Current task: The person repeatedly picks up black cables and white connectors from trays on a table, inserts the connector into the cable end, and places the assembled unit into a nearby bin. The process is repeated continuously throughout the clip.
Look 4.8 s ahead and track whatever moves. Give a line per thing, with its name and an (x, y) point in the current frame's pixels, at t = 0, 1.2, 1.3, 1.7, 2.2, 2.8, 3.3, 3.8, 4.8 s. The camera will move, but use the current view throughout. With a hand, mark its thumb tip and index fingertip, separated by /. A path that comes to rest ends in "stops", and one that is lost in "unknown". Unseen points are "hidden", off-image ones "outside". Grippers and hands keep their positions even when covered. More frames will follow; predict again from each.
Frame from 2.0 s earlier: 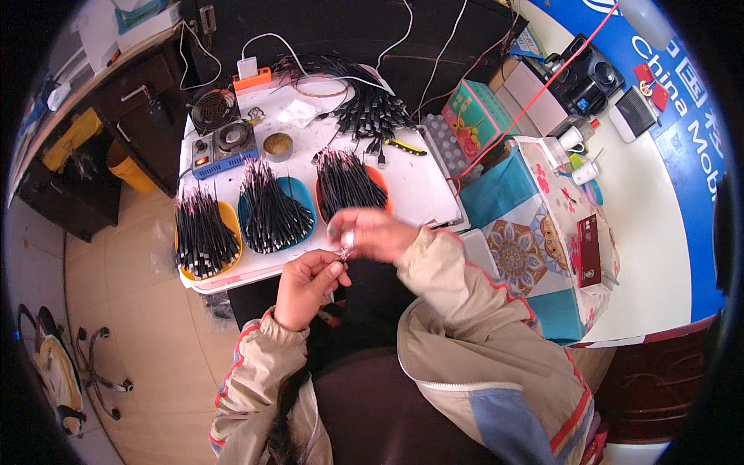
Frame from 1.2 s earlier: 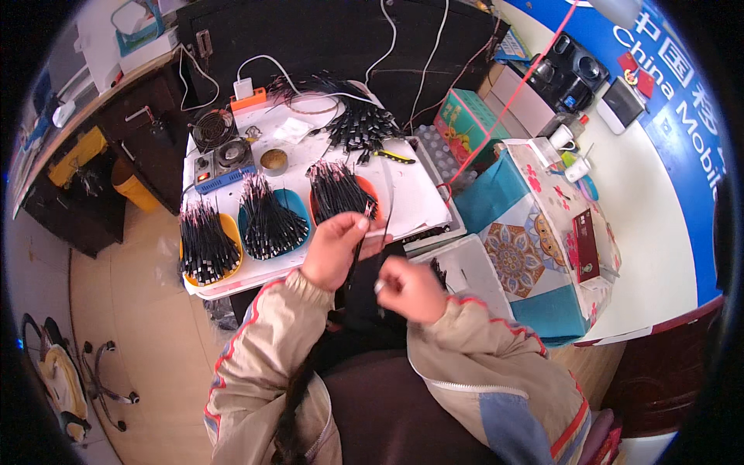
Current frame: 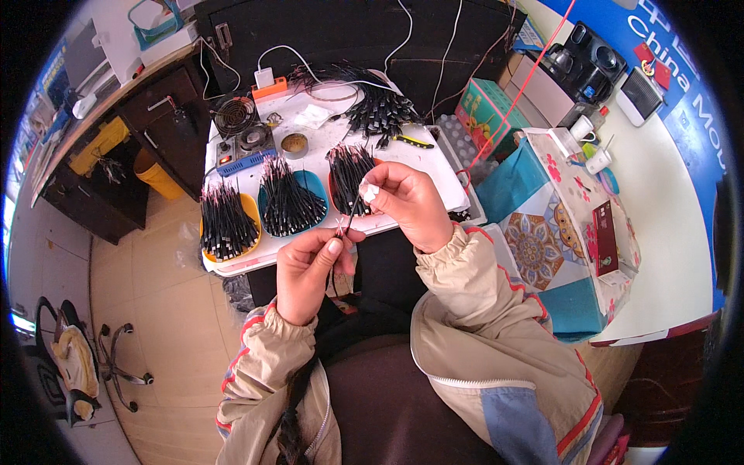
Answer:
black cable bundle: (334, 273) (345, 255) (345, 256) (350, 259) (355, 262) (358, 263) (352, 271) (351, 273) (356, 271)
left hand: (335, 239)/(349, 237) (339, 233)/(353, 237) (340, 235)/(353, 237) (346, 244)/(359, 246) (355, 255)/(365, 257) (358, 254)/(368, 260) (356, 258)/(363, 265) (345, 269)/(354, 279) (354, 277)/(355, 267)
right hand: (366, 194)/(365, 188) (365, 227)/(357, 218) (365, 227)/(357, 219) (366, 232)/(355, 226) (367, 240)/(360, 234) (361, 235)/(351, 234) (357, 243)/(365, 243) (375, 261)/(373, 244) (377, 267)/(377, 256)

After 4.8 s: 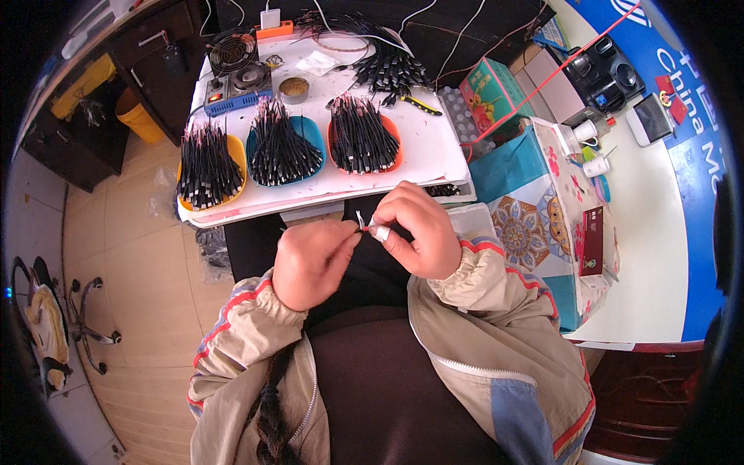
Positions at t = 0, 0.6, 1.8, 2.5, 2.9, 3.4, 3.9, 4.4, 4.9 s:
black cable bundle: (356, 234) (354, 236) (329, 249) (355, 254) (348, 249) (348, 245) (354, 246) (352, 248) (323, 225)
left hand: (352, 240)/(355, 229) (352, 241)/(355, 234) (328, 241)/(336, 236) (349, 250)/(354, 246) (344, 247)/(350, 247) (345, 243)/(352, 239) (352, 246)/(361, 240) (350, 249)/(357, 243) (322, 214)/(326, 200)
right hand: (380, 231)/(381, 220) (373, 228)/(377, 219) (392, 227)/(389, 216) (371, 248)/(369, 248) (371, 247)/(374, 231) (371, 238)/(364, 235) (368, 239)/(367, 233) (369, 260)/(368, 234) (380, 203)/(373, 191)

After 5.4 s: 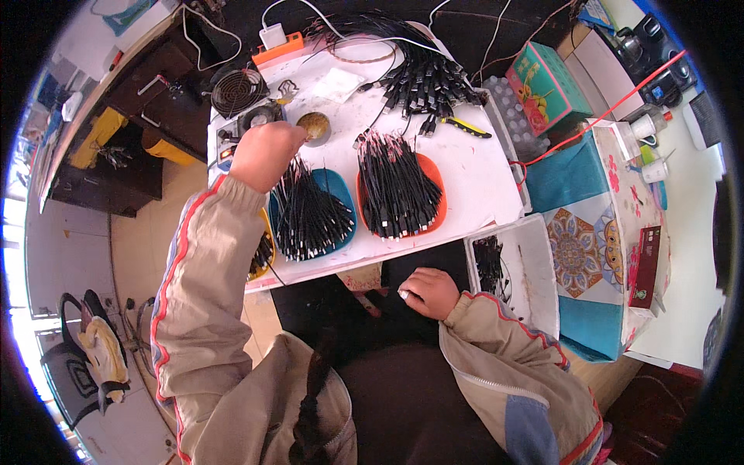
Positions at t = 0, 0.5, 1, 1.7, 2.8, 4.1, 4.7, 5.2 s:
black cable bundle: (263, 232) (275, 223) (264, 218) (226, 223) (226, 230) (517, 259) hidden hidden
left hand: (299, 144)/(297, 142) (310, 133)/(306, 135) (299, 130)/(289, 131) (244, 133)/(242, 132) (243, 141)/(242, 138) (355, 332)/(361, 323) (346, 327)/(360, 320) (312, 327)/(320, 322)
right hand: (404, 295)/(406, 291) (397, 295)/(400, 290) (396, 295)/(400, 290) (398, 292)/(401, 287) (396, 290)/(398, 285) (509, 269)/(512, 274) (467, 276)/(465, 285) (404, 288)/(415, 290)

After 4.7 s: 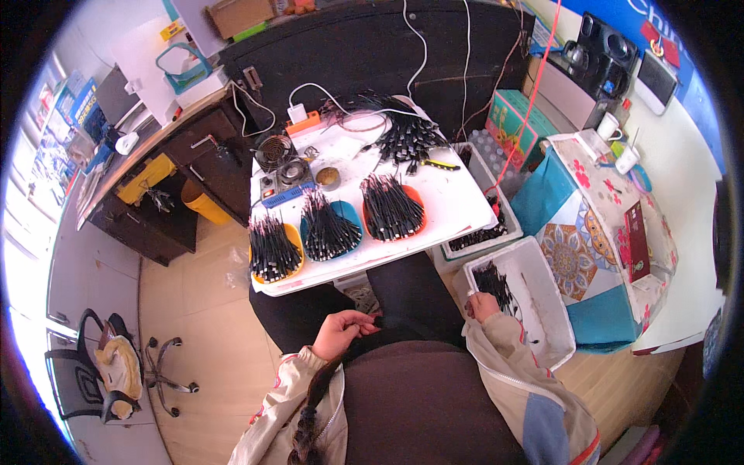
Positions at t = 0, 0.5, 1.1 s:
left hand: (359, 327)/(371, 321) (330, 333)/(338, 329) (317, 325)/(327, 318)
right hand: (469, 296)/(470, 306) (407, 293)/(418, 301) (404, 305)/(411, 302)

